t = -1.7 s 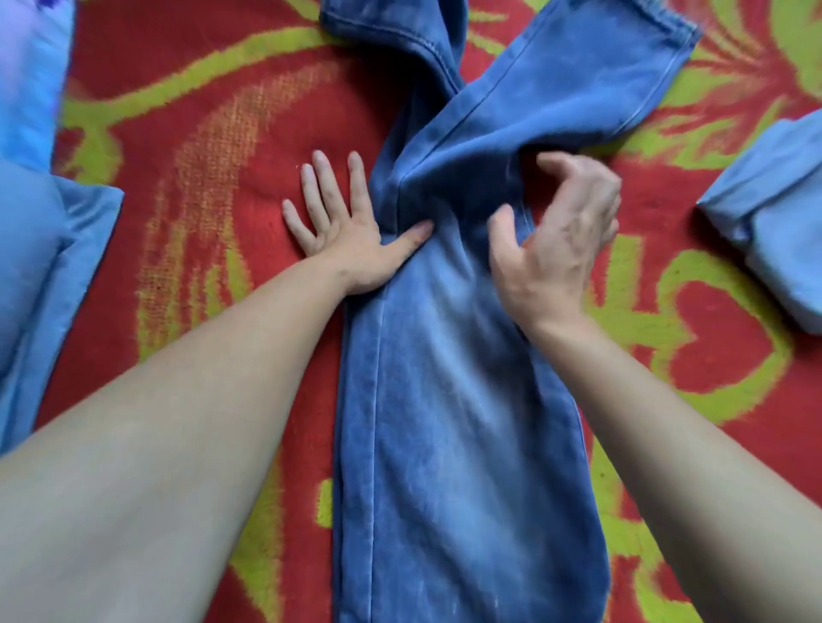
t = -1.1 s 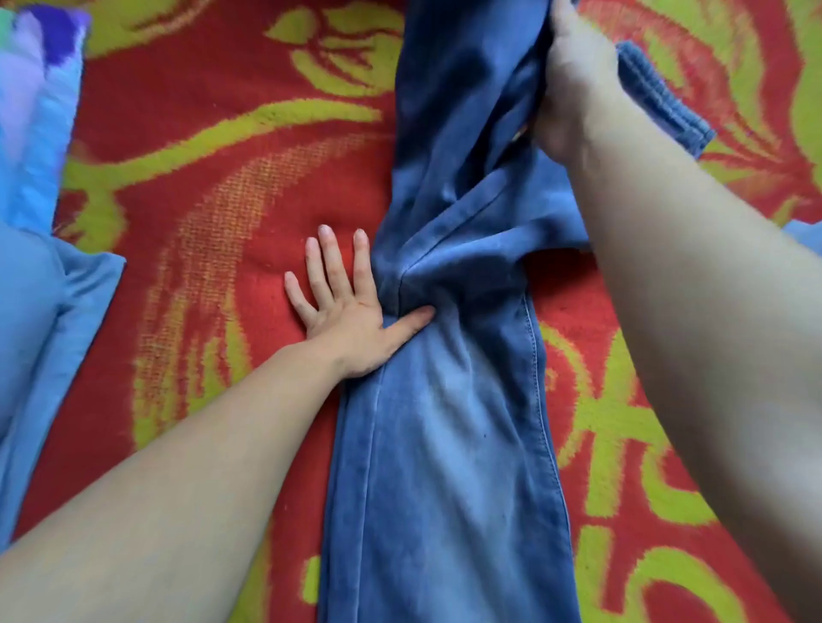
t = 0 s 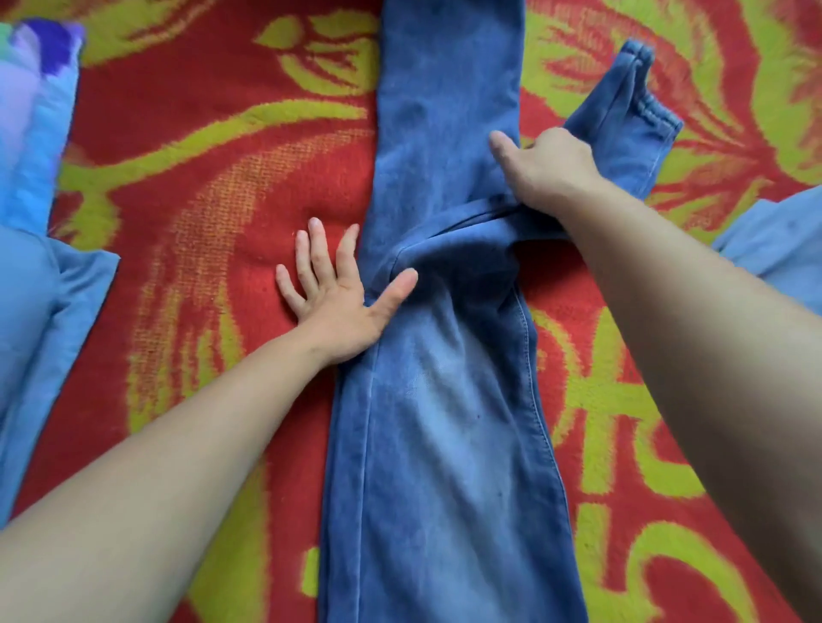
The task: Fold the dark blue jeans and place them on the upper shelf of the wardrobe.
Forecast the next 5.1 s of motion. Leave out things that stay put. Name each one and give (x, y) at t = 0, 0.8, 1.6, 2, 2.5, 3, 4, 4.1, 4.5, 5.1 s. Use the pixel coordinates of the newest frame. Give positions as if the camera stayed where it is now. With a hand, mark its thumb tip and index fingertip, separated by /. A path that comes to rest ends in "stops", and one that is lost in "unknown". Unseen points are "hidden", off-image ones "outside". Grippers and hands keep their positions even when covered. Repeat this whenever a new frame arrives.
dark blue jeans: (443, 405) (443, 408) (453, 390) (448, 368) (451, 332) (448, 347) (446, 391) (444, 377) (448, 354) (457, 424)
left hand: (413, 277)/(354, 225) (390, 132)/(353, 169) (405, 77)/(391, 93) (393, 155)/(341, 118) (400, 148)/(340, 116) (377, 158)/(339, 118) (382, 219)/(387, 156) (381, 217)/(384, 153) (388, 224)/(379, 152) (331, 217)/(352, 204)
right hand: (495, 140)/(524, 165) (635, 164)/(708, 173) (578, 42)/(583, 9) (531, 24)/(519, 33) (467, 12)/(454, 2) (444, 93)/(467, 45) (461, 238)/(492, 187) (476, 190)/(529, 152) (479, 27)/(475, 54) (537, 179)/(524, 167)

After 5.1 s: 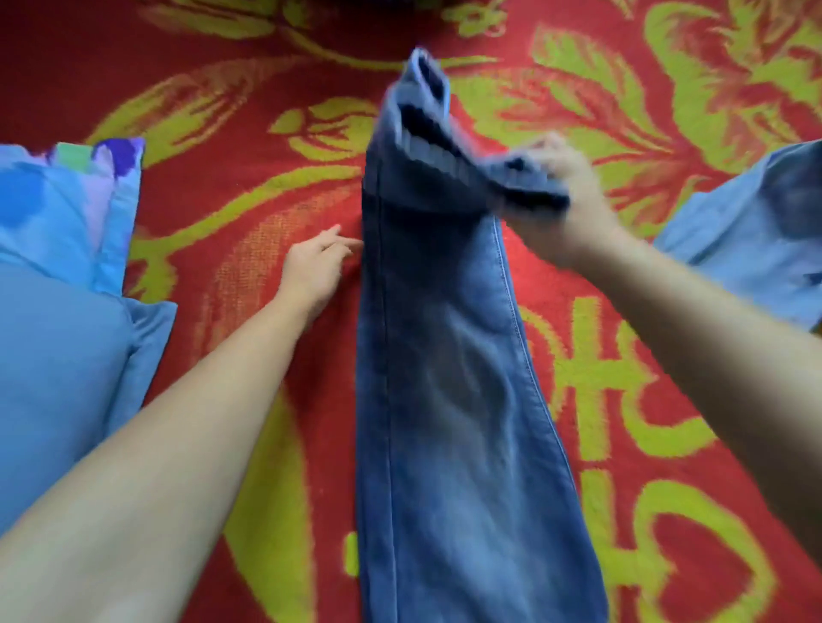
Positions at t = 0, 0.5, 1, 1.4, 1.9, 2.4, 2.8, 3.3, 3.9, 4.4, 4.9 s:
dark blue jeans: (456, 398) (474, 478) (474, 473) (465, 454) (468, 454) (466, 451) (461, 448) (467, 458) (481, 417) (478, 528) (478, 525)
left hand: (340, 252)/(356, 241) (410, 309)/(388, 369) (420, 358)/(411, 353) (387, 201)/(376, 234) (361, 226)/(366, 246) (389, 248)/(360, 214) (409, 323)/(389, 276) (411, 333)/(418, 311) (431, 281)/(430, 229) (387, 460)/(412, 425) (406, 372)/(395, 392)
right hand: (488, 200)/(476, 193) (515, 329)/(520, 320) (505, 362)/(486, 359) (490, 215)/(498, 234) (491, 231)/(507, 236) (485, 259)/(507, 212) (459, 336)/(490, 273) (482, 330)/(473, 309) (536, 275)/(539, 234) (582, 435)/(538, 417) (537, 397)/(545, 413)

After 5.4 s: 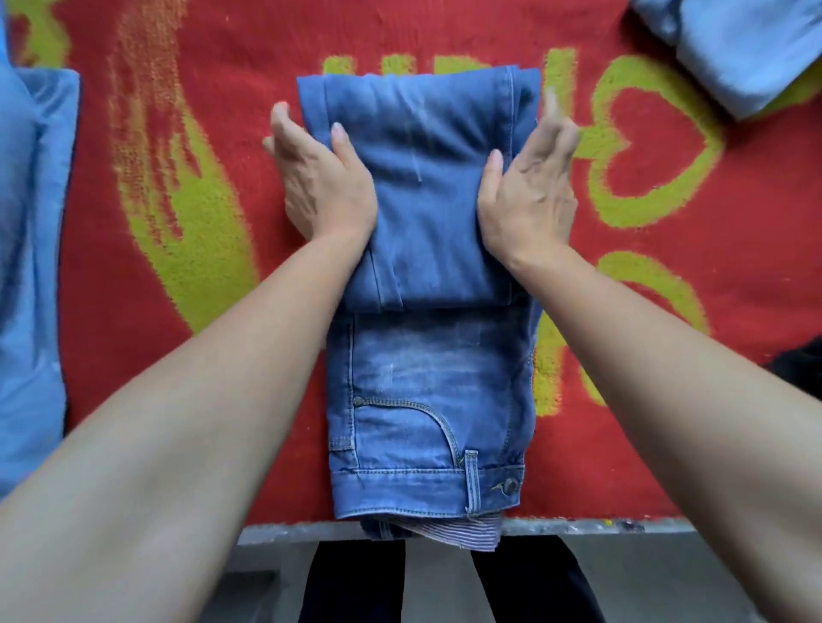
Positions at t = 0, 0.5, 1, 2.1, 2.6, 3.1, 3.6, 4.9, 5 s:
dark blue jeans: (430, 289) (433, 293) (435, 158) (436, 311) (434, 306) (435, 298) (435, 268) hidden hidden
left hand: (328, 125)/(285, 112) (377, 132)/(297, 96) (364, 21)/outside (417, 306)/(388, 244) (419, 300)/(393, 238) (382, 448)/(406, 370) (374, 371)/(395, 317) unknown
right hand: (504, 151)/(542, 101) (470, 144)/(555, 73) outside (468, 339)/(505, 269) (461, 328)/(492, 261) (484, 439)/(465, 377) (485, 355)/(461, 316) unknown

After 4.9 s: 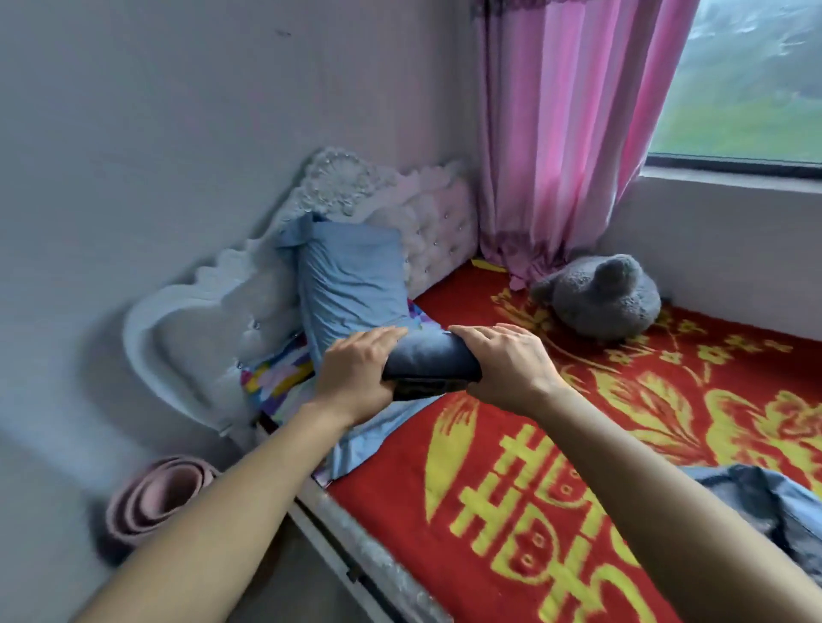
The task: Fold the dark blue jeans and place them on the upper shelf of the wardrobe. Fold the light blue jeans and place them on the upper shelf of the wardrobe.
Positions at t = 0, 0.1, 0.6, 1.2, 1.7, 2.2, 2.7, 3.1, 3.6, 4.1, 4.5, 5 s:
dark blue jeans: (432, 360) (389, 372) outside hidden hidden hidden outside outside outside outside outside hidden
left hand: (395, 379)/(402, 332) (347, 399)/(355, 347) outside unknown
right hand: (457, 383)/(451, 330) (417, 398)/(407, 341) outside unknown

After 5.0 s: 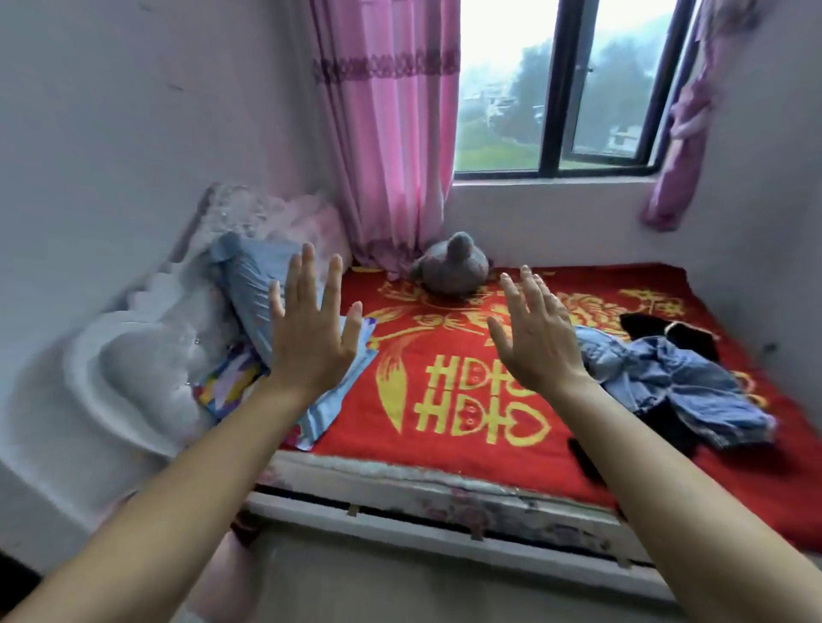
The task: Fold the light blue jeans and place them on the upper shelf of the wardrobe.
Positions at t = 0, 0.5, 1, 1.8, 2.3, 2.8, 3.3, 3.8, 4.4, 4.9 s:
light blue cargo jeans: (694, 389) (694, 389) (694, 389) (694, 389) (695, 396) (691, 413) (693, 412) (645, 410) (650, 397) (622, 346)
left hand: (354, 306)/(332, 260) (531, 300)/(521, 265) (655, 337)/(650, 307) (647, 414)/(649, 397) (630, 447)/(642, 432) (654, 408)/(647, 428) (682, 412)/(670, 422) (585, 407)/(577, 405) (599, 414)/(602, 403) (563, 321)/(567, 318)
right hand: (490, 319)/(508, 278) (635, 342)/(660, 310) (755, 382)/(789, 361) (710, 439)/(729, 428) (717, 419)/(725, 420) (678, 472)/(673, 476) (679, 471)/(680, 472) (698, 461)/(698, 451) (711, 469)/(705, 455) (699, 358)/(697, 352)

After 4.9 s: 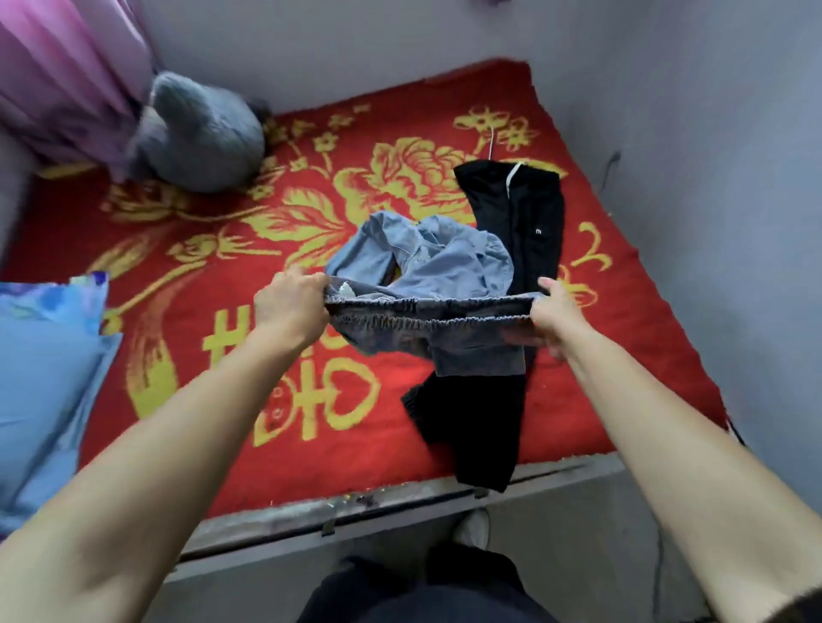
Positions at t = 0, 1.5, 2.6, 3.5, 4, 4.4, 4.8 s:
light blue cargo jeans: (437, 283) (88, 370) (24, 42) (260, 361) (278, 396) (286, 399) (292, 396)
left hand: (316, 301)/(327, 285) outside outside (201, 522)/(211, 504) (214, 532)/(226, 516) (279, 504)/(282, 479) (314, 454)/(312, 457)
right hand: (535, 305)/(533, 284) (53, 120)/outside outside (347, 492)/(355, 468) (365, 505)/(369, 478) (359, 448)/(370, 438) (373, 395)/(378, 396)

